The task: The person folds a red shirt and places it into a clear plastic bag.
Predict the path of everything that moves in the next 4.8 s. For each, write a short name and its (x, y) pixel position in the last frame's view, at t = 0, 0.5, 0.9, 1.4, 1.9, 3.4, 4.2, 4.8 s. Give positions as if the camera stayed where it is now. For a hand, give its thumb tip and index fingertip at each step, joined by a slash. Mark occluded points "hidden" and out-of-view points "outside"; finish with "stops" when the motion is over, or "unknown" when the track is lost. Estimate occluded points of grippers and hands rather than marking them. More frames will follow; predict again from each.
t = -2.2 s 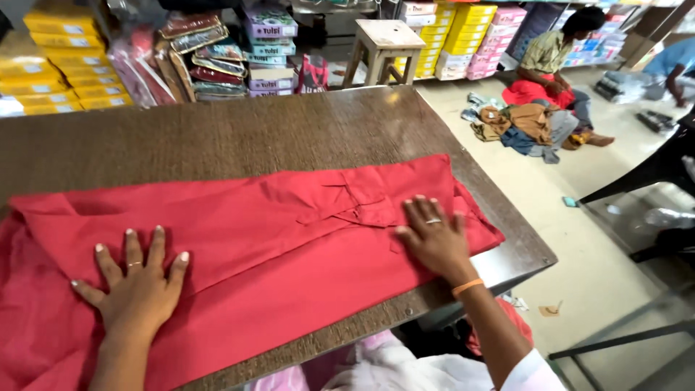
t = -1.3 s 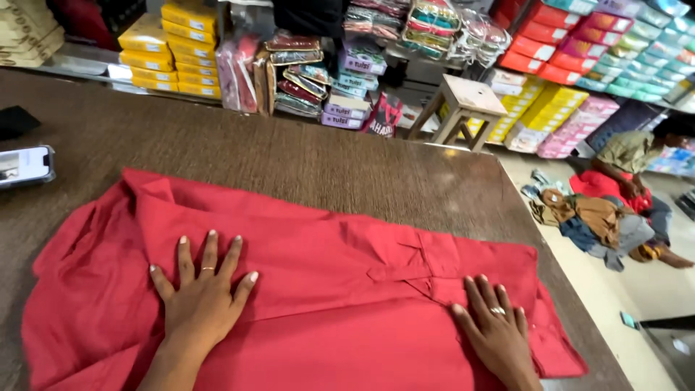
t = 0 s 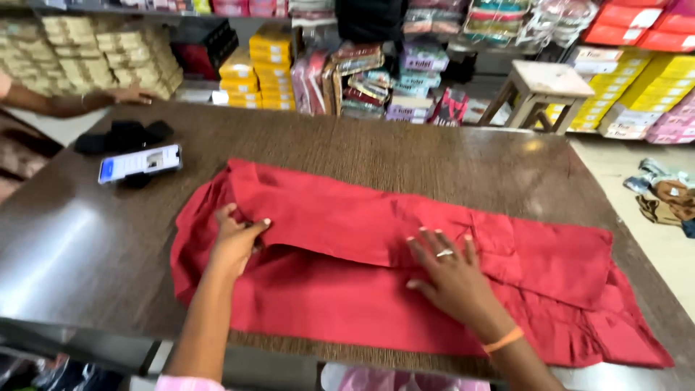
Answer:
red shirt: (375, 272) (359, 213) (371, 207) (371, 207) (367, 255) (375, 257) (360, 263) (346, 267)
left hand: (267, 217)/(235, 193) (292, 106)/(295, 97) (293, 213)/(288, 171) (224, 330)/(228, 276) (253, 286)/(241, 280) (242, 205)/(242, 188) (233, 230)/(219, 204) (241, 252)/(236, 231)
right hand: (425, 274)/(424, 232) (473, 175)/(459, 159) (463, 245)/(462, 201) (601, 340)/(600, 323) (608, 338)/(626, 325) (650, 289)/(643, 272) (337, 175)/(346, 174) (396, 163)/(339, 170)

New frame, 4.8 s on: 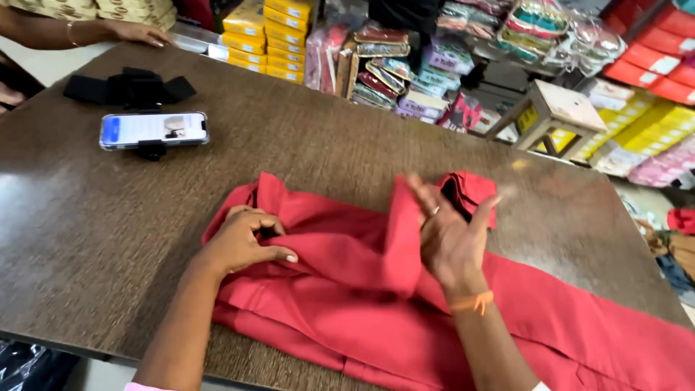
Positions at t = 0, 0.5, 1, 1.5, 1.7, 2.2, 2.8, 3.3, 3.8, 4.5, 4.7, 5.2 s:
red shirt: (418, 304) (427, 306) (436, 312) (430, 309) (429, 314) (429, 312) (423, 317) (424, 315) (448, 321) stops
left hand: (290, 263)/(283, 234) (283, 251)/(279, 244) (281, 241)/(283, 238) (288, 236)/(289, 231) (285, 227)/(287, 225) (287, 223)/(284, 227) (284, 223)/(273, 197) (276, 229)/(267, 201) (409, 333)/(399, 285) (328, 303)/(315, 255) (327, 301)/(314, 254) (323, 315)/(325, 265)
right hand: (504, 200)/(426, 192) (501, 323)/(478, 314) (473, 218)/(494, 212) (650, 317)/(683, 322) (627, 311)/(660, 321) (599, 307)/(628, 310) (614, 315)/(639, 314) (440, 376)/(438, 317) (439, 375)/(442, 318) (611, 364)/(646, 350) (597, 335)/(637, 333) (660, 336)/(675, 346)

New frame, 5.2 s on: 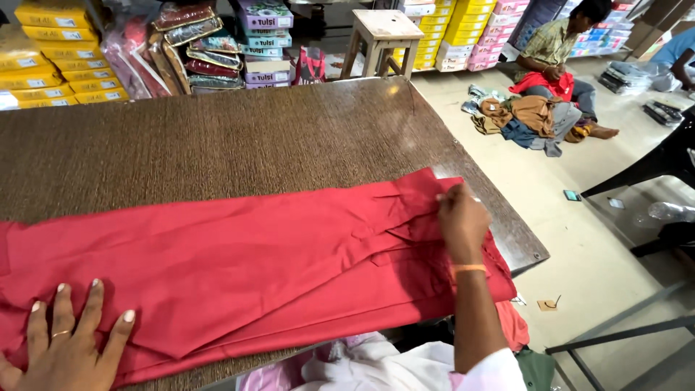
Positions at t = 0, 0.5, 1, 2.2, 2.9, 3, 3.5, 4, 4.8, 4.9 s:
left hand: (133, 331)/(104, 283) (147, 305)/(125, 280) (231, 273)/(205, 236) (326, 300)/(322, 259) (145, 258)/(107, 234) (142, 258)/(103, 234) (145, 255)/(106, 233) (144, 250)/(104, 229) (160, 233)/(119, 208) (135, 236)/(90, 212)
right hand: (440, 196)/(452, 198) (400, 213)/(420, 196) (383, 223)/(394, 204) (334, 250)/(349, 221) (372, 237)/(387, 208) (373, 235)/(388, 207) (204, 250)/(237, 210) (388, 206)/(411, 179) (398, 203)/(413, 176) (398, 204)/(413, 176)

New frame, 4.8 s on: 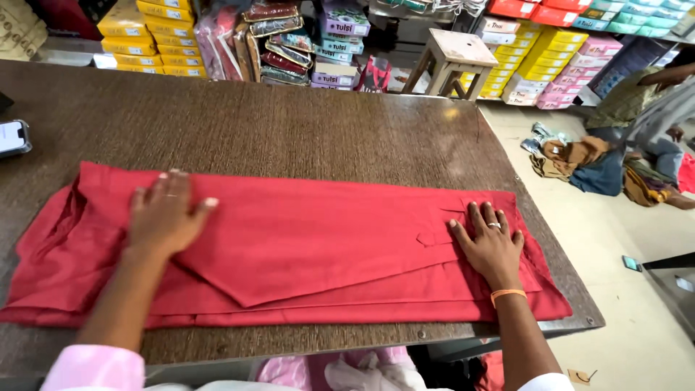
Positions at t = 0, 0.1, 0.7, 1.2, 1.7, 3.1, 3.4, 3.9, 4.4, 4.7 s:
left hand: (228, 204)/(199, 174) (206, 202)/(175, 172) (201, 199)/(171, 171) (204, 203)/(175, 175) (351, 206)/(306, 174) (212, 198)/(169, 173) (215, 202)/(172, 178) (317, 230)/(285, 188) (193, 209)/(160, 179) (195, 210)/(164, 180)
right hand: (453, 226)/(474, 203) (453, 227)/(474, 202) (257, 221)/(280, 201) (438, 223)/(450, 201) (454, 220)/(472, 201) (354, 229)/(358, 191) (443, 217)/(457, 192) (444, 214)/(458, 190) (435, 212)/(451, 190) (260, 238)/(286, 197)

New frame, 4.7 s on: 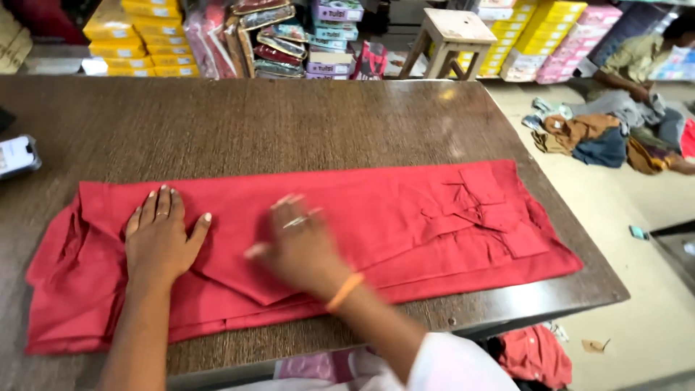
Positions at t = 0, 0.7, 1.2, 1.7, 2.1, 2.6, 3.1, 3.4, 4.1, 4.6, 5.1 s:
left hand: (205, 218)/(171, 190) (205, 215)/(169, 189) (388, 245)/(354, 197) (186, 223)/(131, 202) (188, 224)/(138, 200) (189, 223)/(138, 200) (144, 222)/(62, 194) (145, 226)/(62, 197) (116, 225)/(13, 224) (120, 221)/(32, 192) (324, 202)/(298, 165)
right hand: (275, 242)/(298, 199) (458, 215)/(470, 191) (454, 216)/(465, 191) (454, 213)/(465, 186) (298, 218)/(312, 191) (410, 207)/(420, 179) (425, 204)/(433, 181) (426, 206)/(435, 182) (425, 208)/(434, 185) (424, 206)/(432, 184) (428, 197)/(435, 174)

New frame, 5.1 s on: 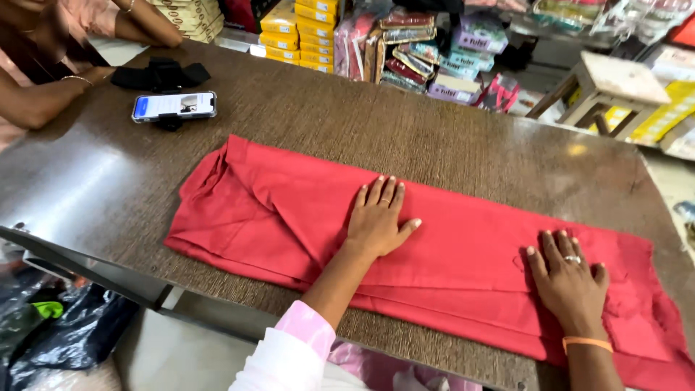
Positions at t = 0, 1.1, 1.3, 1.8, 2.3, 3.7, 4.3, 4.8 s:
red shirt: (424, 255) (424, 255) (424, 255) (424, 255) (424, 255) (424, 255) (424, 255) (355, 255)
left hand: (417, 224)/(403, 182) (411, 229)/(393, 190) (417, 231)/(397, 192) (483, 269)/(456, 217) (354, 219)/(328, 184) (460, 270)/(444, 224) (491, 331)/(490, 270) (468, 252)/(465, 212)
right hand: (531, 254)/(547, 232) (483, 249)/(505, 223) (555, 265)/(584, 246) (558, 260)/(588, 244) (515, 239)/(555, 228) (593, 284)/(613, 268) (603, 285)/(679, 307) (589, 242)/(633, 221)

